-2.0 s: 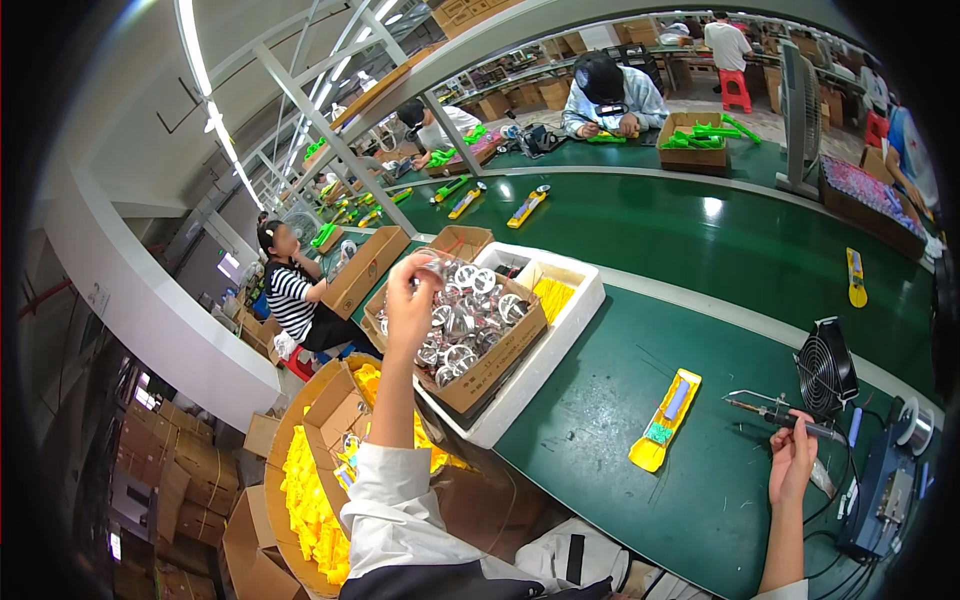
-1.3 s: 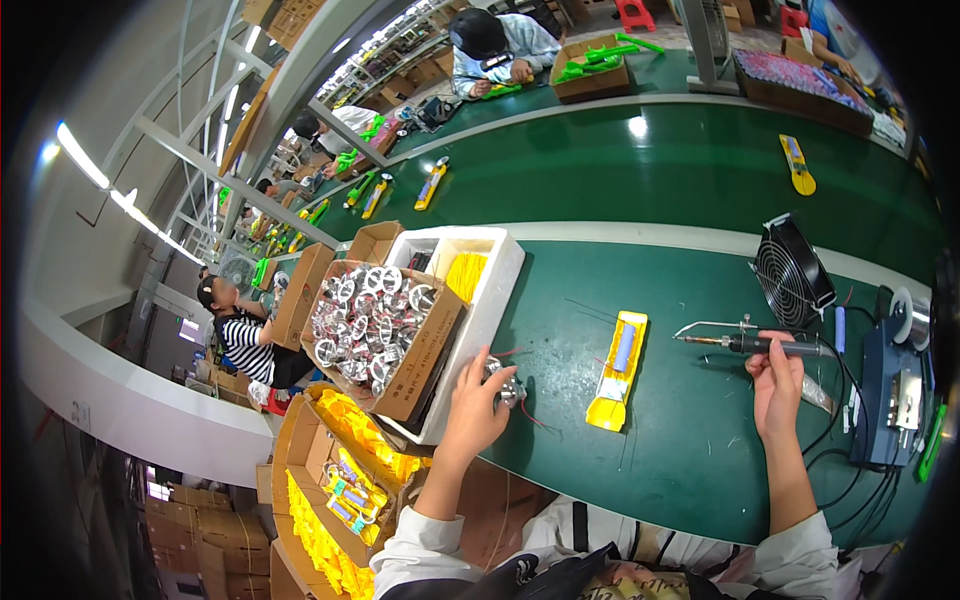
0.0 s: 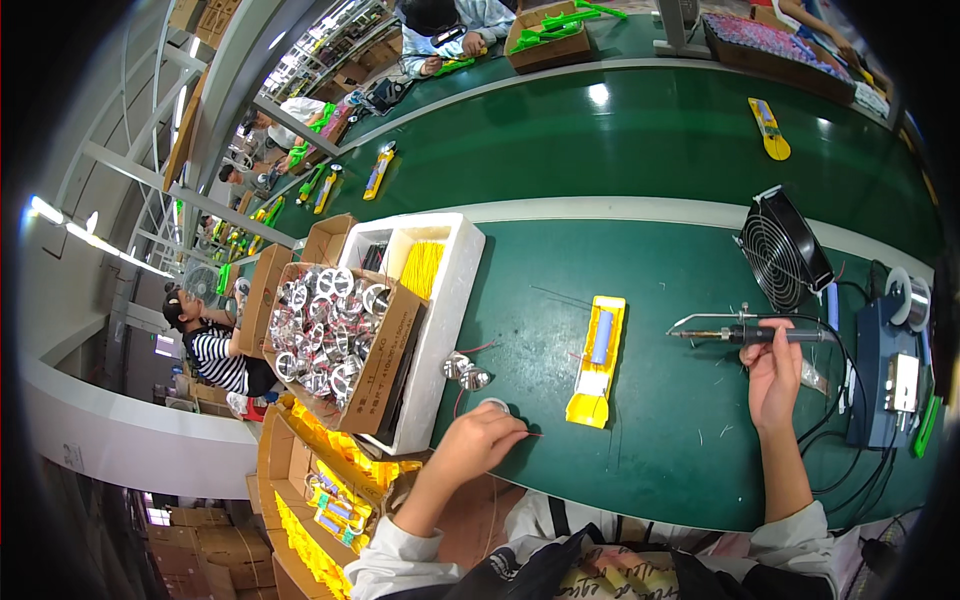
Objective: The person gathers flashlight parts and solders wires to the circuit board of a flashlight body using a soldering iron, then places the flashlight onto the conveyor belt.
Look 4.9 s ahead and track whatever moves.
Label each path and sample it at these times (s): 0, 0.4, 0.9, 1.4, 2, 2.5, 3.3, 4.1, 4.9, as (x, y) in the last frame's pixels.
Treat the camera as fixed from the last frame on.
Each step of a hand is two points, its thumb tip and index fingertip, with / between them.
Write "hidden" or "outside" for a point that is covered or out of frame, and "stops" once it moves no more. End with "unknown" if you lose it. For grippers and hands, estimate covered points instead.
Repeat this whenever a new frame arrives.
soldering iron: (753, 334) (743, 346) (752, 346) (746, 350) (699, 383) (684, 383) (681, 387) (686, 389) (746, 363)
silver reflector with wires: (492, 411) (525, 433) (534, 441) (538, 446) (579, 432) (583, 430) (584, 430) (583, 431) (559, 437)
left hand: (524, 436)/(523, 431) (544, 414)/(542, 410) (552, 424)/(549, 415) (557, 432)/(552, 425) (594, 415)/(585, 416) (599, 411)/(589, 413) (598, 410)/(588, 413) (599, 411)/(588, 412) (590, 433)/(586, 420)
right hand: (782, 327)/(766, 321) (750, 337)/(755, 332) (756, 339)/(767, 335) (757, 346)/(766, 338) (709, 374)/(730, 372) (688, 377)/(708, 375) (684, 381)/(707, 377) (691, 384)/(712, 379) (754, 356)/(770, 354)

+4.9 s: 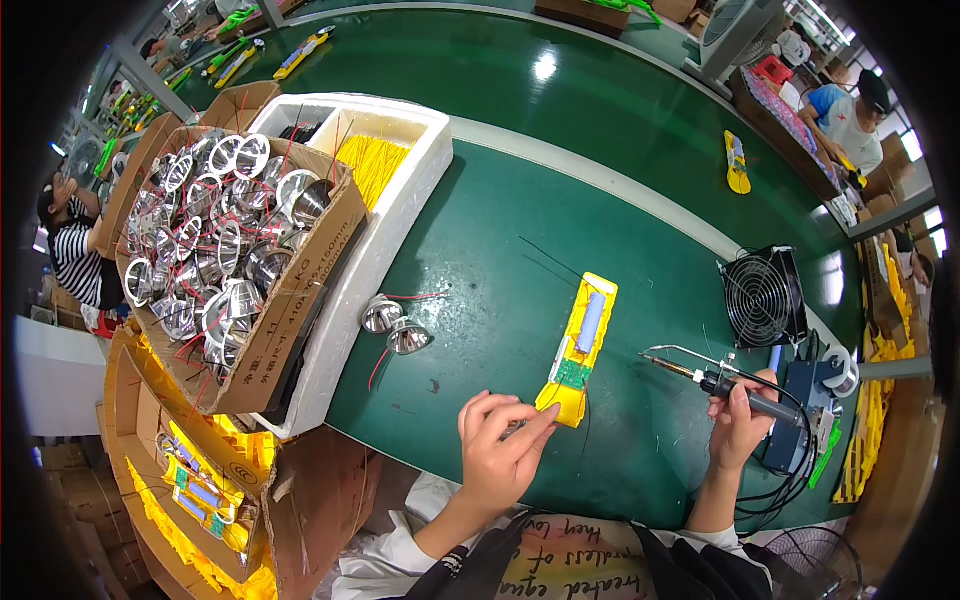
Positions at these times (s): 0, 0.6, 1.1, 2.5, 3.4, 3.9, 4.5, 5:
soldering iron: (725, 387) (721, 380) (673, 397) (665, 397) (687, 404) (664, 416) stops
silver reflector with wires: (511, 430) (537, 430) stops
left hand: (548, 429)/(550, 415) (559, 410)/(553, 411) stops
right hand: (739, 384)/(746, 384) (734, 376)/(742, 380) (684, 393)/(701, 392) (675, 392)/(692, 390) (697, 405)/(712, 399) (662, 423)/(685, 414) stops

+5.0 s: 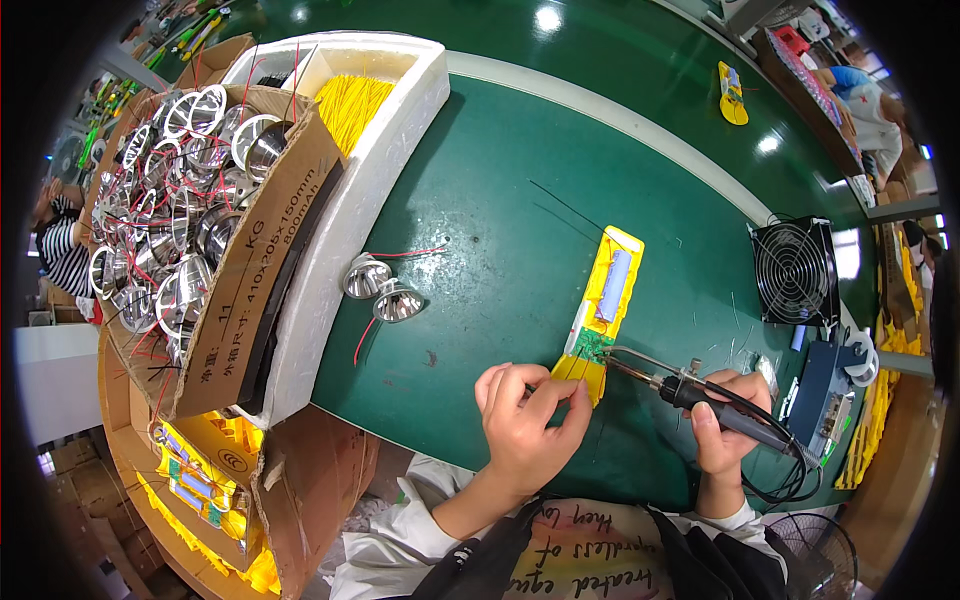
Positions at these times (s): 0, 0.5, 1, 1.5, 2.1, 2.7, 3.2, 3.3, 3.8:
soldering iron: (693, 394) (701, 395) (720, 400) (773, 408) (757, 408) (764, 404) (774, 398) stops
yellow flashlight body: (602, 312) (602, 312) (602, 312) (611, 324) (592, 101) (570, 17) stops
yellow flashlight body: (732, 93) (732, 93) (732, 93) (732, 93) (732, 93) (754, 76) (702, 151) (673, 229) (588, 366)
silver reflector with wires: (557, 412) (558, 412) (559, 410) (535, 407) (533, 181) (537, 39) stops
left hand: (573, 388)/(571, 388) (575, 387)/(572, 389) (574, 384)/(574, 381) (564, 385)/(555, 365) (590, 133)/(565, 102) (711, 82)/(681, 68) (657, 200)/(644, 184) (623, 290)/(611, 269) (380, 356)/(355, 343)
right hand: (694, 403)/(716, 397) (704, 402)/(725, 395) (732, 406)/(749, 395) (784, 414)/(788, 407) (758, 409)/(757, 405) (762, 401)/(767, 394) (780, 394)/(778, 391) stops

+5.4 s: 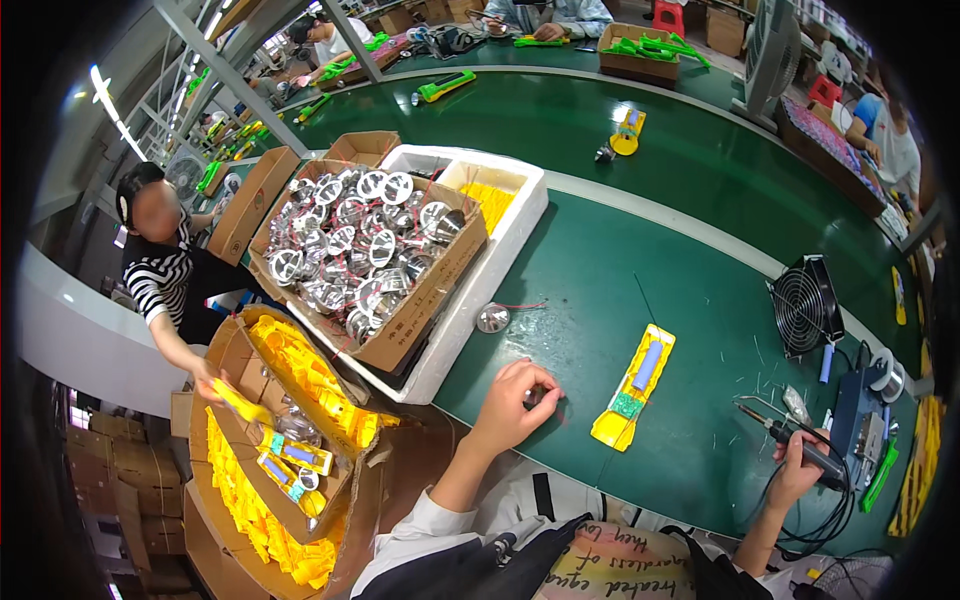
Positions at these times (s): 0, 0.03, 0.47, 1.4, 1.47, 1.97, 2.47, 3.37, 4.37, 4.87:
soldering iron: (789, 436) (789, 436) (777, 426) (702, 468) (698, 465) (685, 455) (686, 457) (690, 461) (723, 463) (714, 466)
silver reflector with wires: (535, 396) (538, 399) (573, 429) (587, 434) (587, 434) (584, 431) (585, 429) (585, 428) (567, 435) (582, 431)
left hand: (551, 391)/(547, 390) (555, 394)/(550, 392) (594, 416)/(592, 411) (609, 430)/(604, 426) (609, 431)/(604, 426) (610, 428)/(605, 426) (611, 428)/(606, 426) (610, 426)/(606, 426) (594, 466)/(600, 462) (611, 434)/(605, 432)
right hand: (799, 433)/(805, 433) (798, 432)/(804, 432) (785, 421)/(793, 423) (713, 470)/(724, 468) (707, 467)/(720, 466) (691, 457)/(705, 458) (692, 460)/(706, 459) (696, 466)/(711, 465) (727, 462)/(735, 467) (724, 467)/(736, 465)

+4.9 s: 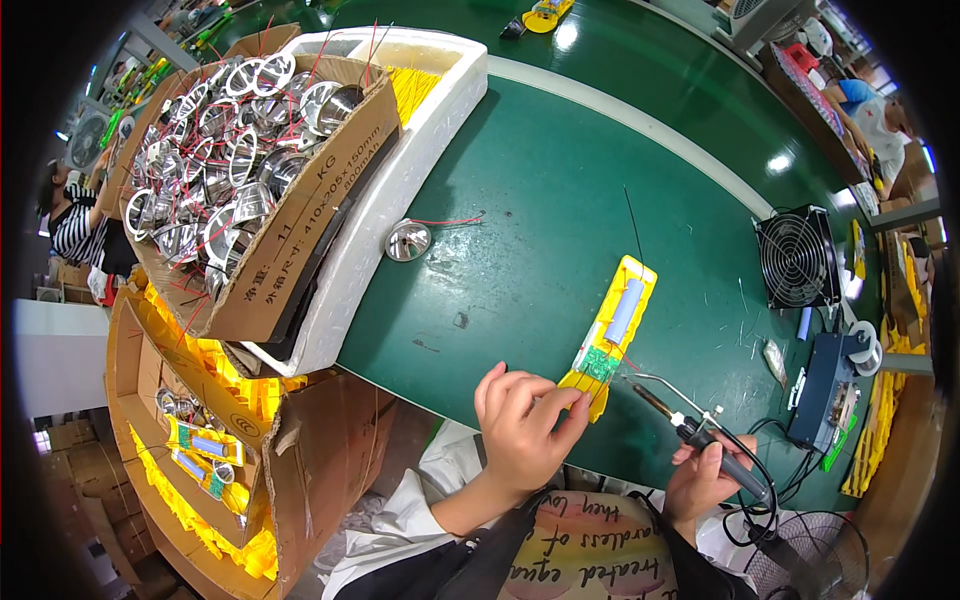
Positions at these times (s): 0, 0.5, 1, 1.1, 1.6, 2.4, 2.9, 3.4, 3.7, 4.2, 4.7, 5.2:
soldering iron: (701, 439) (685, 431) (684, 429) (684, 429) (693, 434) (723, 433) (772, 381) hidden hidden hidden (765, 353) (780, 377)
yellow flashlight body: (610, 336) (610, 336) (610, 336) (610, 336) (610, 336) (628, 342) (621, 118) (623, 35) (610, 22) stops
yellow flashlight body: (207, 444) (207, 444) (207, 444) (207, 444) (207, 444) (207, 444) (207, 444) (207, 444) (207, 444) (223, 436) (228, 430) (286, 447)
silver reflector with wires: (554, 420) hidden hidden hidden hidden hidden (550, 172) (591, 67) (579, 41) stops
left hand: (577, 400)/(572, 399) (581, 399)/(577, 393) (581, 399)/(578, 393) (582, 399)/(579, 394) (581, 398)/(578, 396) (593, 397)/(577, 368) (607, 145)/(601, 135) (624, 55)/(614, 48) (659, 320)/(643, 301) (209, 455)/(208, 422) (219, 440)/(222, 413) (290, 473)/(276, 439)
right hand: (714, 444)/(723, 438) (696, 433)/(709, 432) (697, 430)/(704, 429) (698, 430)/(706, 430) (708, 438)/(720, 436) (735, 435)/(738, 435) (779, 397)/(780, 397) (809, 371)/(811, 378) (791, 355)/(798, 362) (768, 355)/(786, 356) (777, 359)/(773, 361) (787, 380)/(786, 377)

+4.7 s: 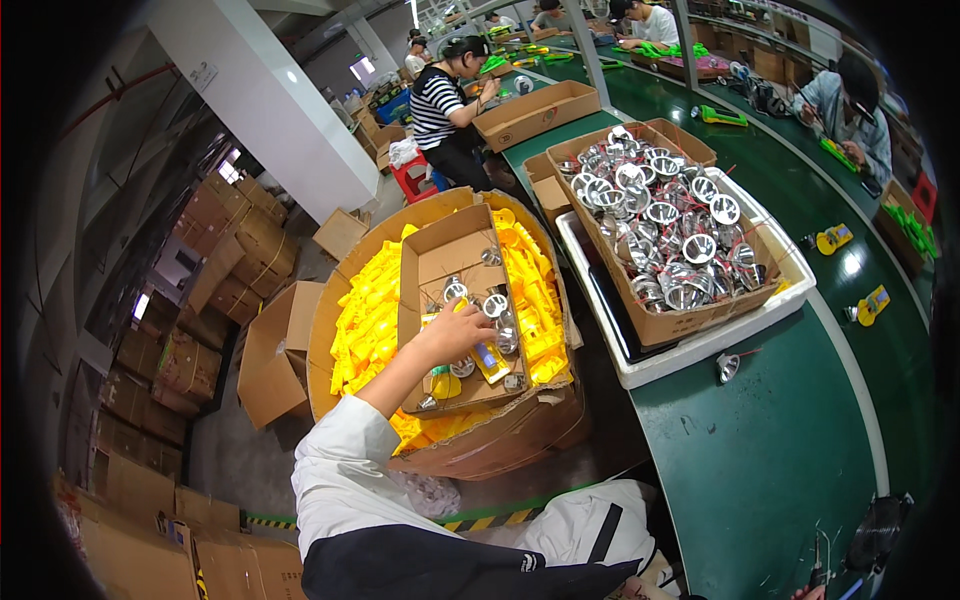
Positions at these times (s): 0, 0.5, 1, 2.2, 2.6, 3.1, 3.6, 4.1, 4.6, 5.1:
soldering iron: (819, 577) outside outside stops
yellow flashlight body: (482, 349) (584, 399) (737, 492) (726, 491) (757, 485) (743, 487) (759, 481) stops
silver reflector with wires: (727, 366) (727, 366) (727, 366) (727, 366) (727, 366) (727, 366) (727, 366) (719, 398) (708, 428) (697, 457)
left hand: (466, 347)/(490, 337) (559, 413)/(591, 389) (725, 508)/(751, 494) (728, 516)/(742, 506) (699, 449)/(711, 436) (699, 486)/(717, 466) (723, 515)/(721, 495) (748, 366)/(748, 354) (728, 355)/(731, 351) (720, 444)/(722, 437)
right hand: (823, 583)/(817, 590) outside outside outside unknown

